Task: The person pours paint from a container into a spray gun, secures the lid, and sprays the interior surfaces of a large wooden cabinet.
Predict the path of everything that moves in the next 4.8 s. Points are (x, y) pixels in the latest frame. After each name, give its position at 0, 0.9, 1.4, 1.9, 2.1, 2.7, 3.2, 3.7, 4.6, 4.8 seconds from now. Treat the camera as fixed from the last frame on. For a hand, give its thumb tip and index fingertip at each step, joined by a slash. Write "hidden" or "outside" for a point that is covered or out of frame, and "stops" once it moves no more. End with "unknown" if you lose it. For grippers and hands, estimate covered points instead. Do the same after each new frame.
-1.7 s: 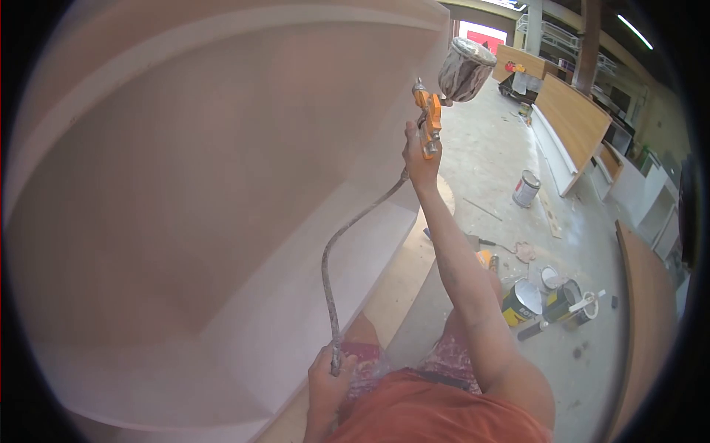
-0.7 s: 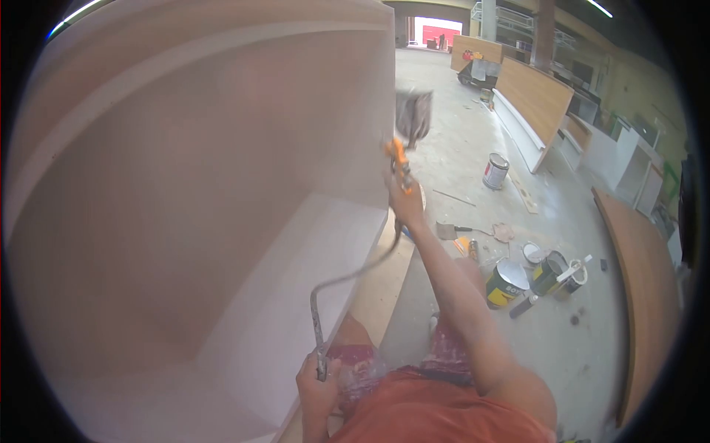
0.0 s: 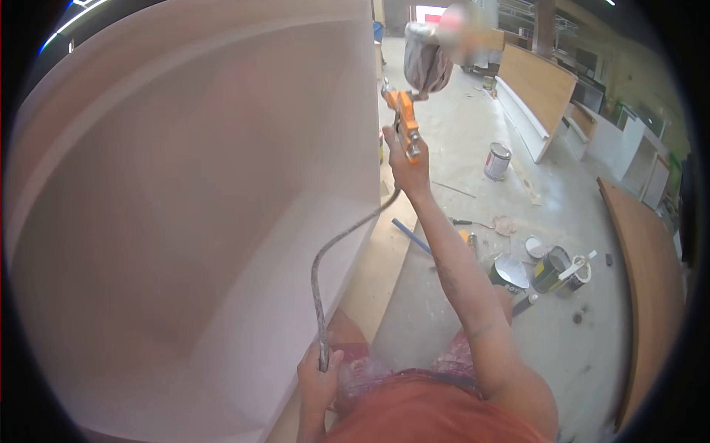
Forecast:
orange spray gun with metal cup: (405, 107) (475, 68) (458, 243) (439, 285) (434, 289) (437, 281) (432, 284) stops
paint-spattered air hose: (319, 255) (368, 225) (416, 324) (325, 405) (323, 403) (322, 404) (320, 405) (321, 403) (332, 406) (337, 405)
left hand: (338, 355)/(329, 340) (414, 333)/(397, 320) (369, 345)/(363, 344) (391, 358)/(389, 354) (391, 357)/(388, 358) (389, 354)/(381, 360) (387, 353)/(381, 359) stops
right hand: (386, 135)/(391, 136) (452, 88)/(445, 87) (457, 260)/(454, 260) (439, 303)/(435, 300) (436, 303)/(433, 303) (439, 295)/(439, 297) (434, 297)/(432, 297) (432, 299)/(428, 285) (434, 296)/(429, 299) (434, 295)/(430, 299)

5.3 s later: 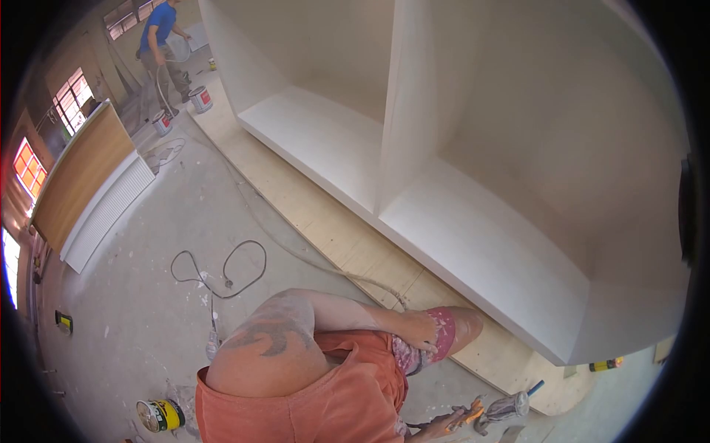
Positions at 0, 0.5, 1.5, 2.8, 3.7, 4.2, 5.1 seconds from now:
orange spray gun with metal cup: (477, 411) (476, 411) (477, 408) (482, 407) (514, 371) (525, 357) (490, 358)
paint-spattered air hose: (383, 287) (383, 288) (378, 287) (376, 286) (469, 381) (455, 375) (483, 401)
left hand: (433, 352)/(424, 345) (433, 351)/(424, 343) (434, 349)/(425, 342) (430, 351)/(422, 341) (437, 342)/(430, 340) (386, 379)/(371, 383) (463, 365)/(458, 358)
right hand: (463, 411)/(457, 410) (463, 413)/(459, 411) (463, 410)/(457, 409) (467, 410)/(463, 407) (500, 377)/(497, 374) (511, 364)/(511, 358) (497, 379)/(488, 368)

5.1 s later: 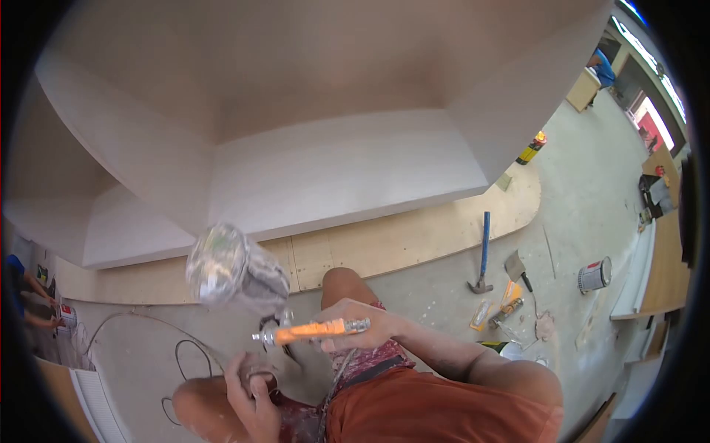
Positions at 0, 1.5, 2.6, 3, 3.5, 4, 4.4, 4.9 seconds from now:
orange spray gun with metal cup: (294, 330) (251, 286) (246, 91) (240, 161) (240, 206) (242, 220) (239, 151) (241, 83)
paint-spattered air hose: (342, 371) (239, 381) (308, 273) (327, 335) (332, 366) (329, 376) (291, 339) (267, 278)
left hand: (257, 364)/(259, 355) (257, 336)/(268, 339) (293, 407)/(286, 411) (269, 425)/(266, 433) (252, 436)/outside (245, 442)/outside (253, 436)/outside (276, 406)/(271, 409)
right hand: (322, 345)/(312, 334) (255, 317)/(257, 304) (247, 104)/(260, 116) (248, 181)/(265, 188) (251, 224)/(262, 236) (251, 236)/(263, 250) (236, 171)/(245, 180) (231, 96)/(240, 107)

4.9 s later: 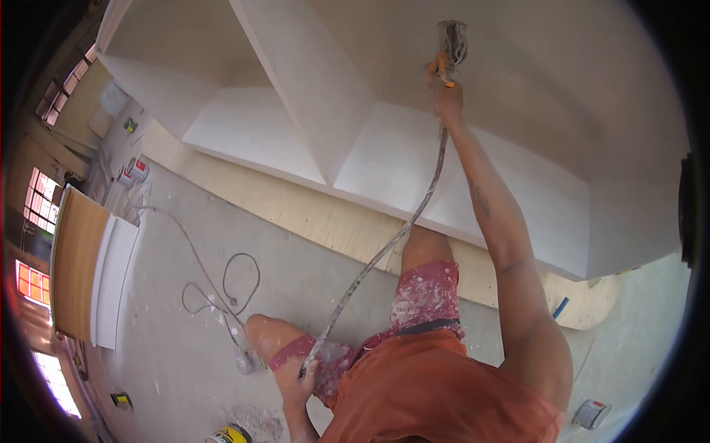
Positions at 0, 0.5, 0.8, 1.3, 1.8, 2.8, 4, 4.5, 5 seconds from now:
orange spray gun with metal cup: (444, 66) (445, 115) (441, 200) (424, 294) (428, 302) (442, 241) (477, 77) (536, 31) (458, 216)
paint-spattered air hose: (383, 253) (395, 313) (377, 369) (372, 387) (383, 404) (462, 367) (373, 296) (344, 281) (434, 391)
left hand: (316, 363)/(309, 363) (289, 370)/(283, 376) (306, 346)/(297, 347) (371, 284)/(387, 277) (378, 306)/(379, 289) (389, 278)/(380, 254) (223, 371)/(220, 383) (275, 419)/(264, 405) (386, 177)/(401, 195)
right hand: (431, 73)/(433, 88) (439, 133)/(446, 149) (446, 225)/(439, 226) (426, 331)/(418, 295) (447, 344)/(426, 307) (461, 264)/(441, 279) (478, 95)/(466, 107) (532, 53)/(498, 58) (461, 262)/(441, 247)

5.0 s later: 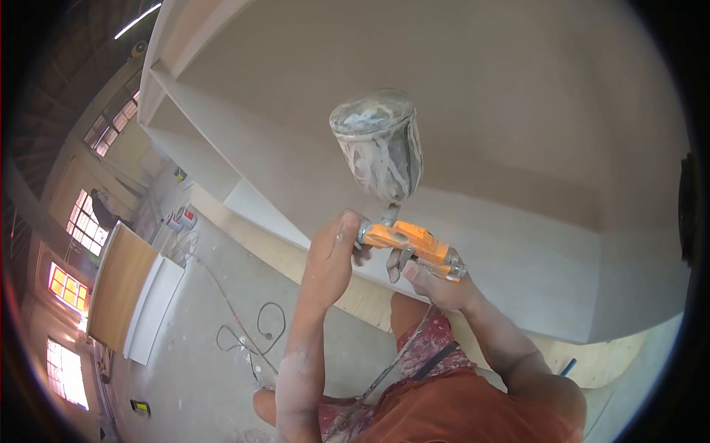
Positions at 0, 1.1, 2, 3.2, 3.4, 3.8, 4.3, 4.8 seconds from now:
orange spray gun with metal cup: (402, 234) (418, 110) (418, 16) (388, 42) (409, 25) (432, 40) (416, 260) (439, 259)
paint-spattered air hose: (394, 363) (387, 300) (334, 243) (330, 263) (329, 249) (357, 262) (412, 379) (412, 387)
left hand: (343, 212)/(368, 224) (360, 384)/(360, 372) (280, 396)/(278, 394) (274, 412)/(271, 419) (278, 408)/(276, 413) (290, 395)/(285, 392) (359, 257)/(377, 248) (394, 272)/(400, 256)
right hand: (404, 263)/(395, 256) (408, 140)/(399, 148) (396, 27)/(397, 44) (367, 62)/(371, 81) (388, 36)/(390, 53) (411, 54)/(402, 68) (423, 284)/(406, 262) (451, 282)/(434, 288)

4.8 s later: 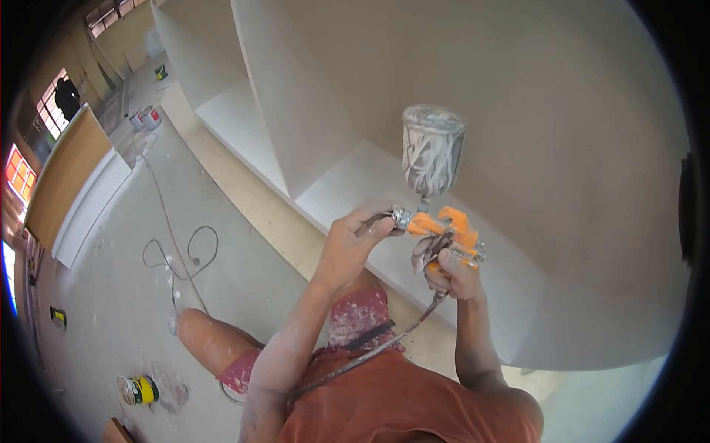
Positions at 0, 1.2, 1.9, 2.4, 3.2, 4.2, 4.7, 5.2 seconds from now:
orange spray gun with metal cup: (437, 224) (427, 224) (496, 110) (431, 128) (465, 80) (472, 66) (453, 98) (503, 42)
paint-spattered air hose: (372, 354) (367, 346) (388, 304) (358, 277) (366, 237) (366, 227) (378, 262) (344, 192)
left hand: (390, 221)/(397, 207) (395, 230)/(383, 189) (270, 399)/(261, 391) (219, 306)/(203, 313) (269, 328)/(244, 327) (270, 320)/(242, 321) stops
right hand: (444, 250)/(419, 252) (439, 247)/(408, 251) (487, 129)/(476, 136) (425, 139)/(432, 154) (455, 91)/(456, 106) (457, 80)/(459, 93) (447, 111)/(454, 125) (481, 51)/(478, 64)

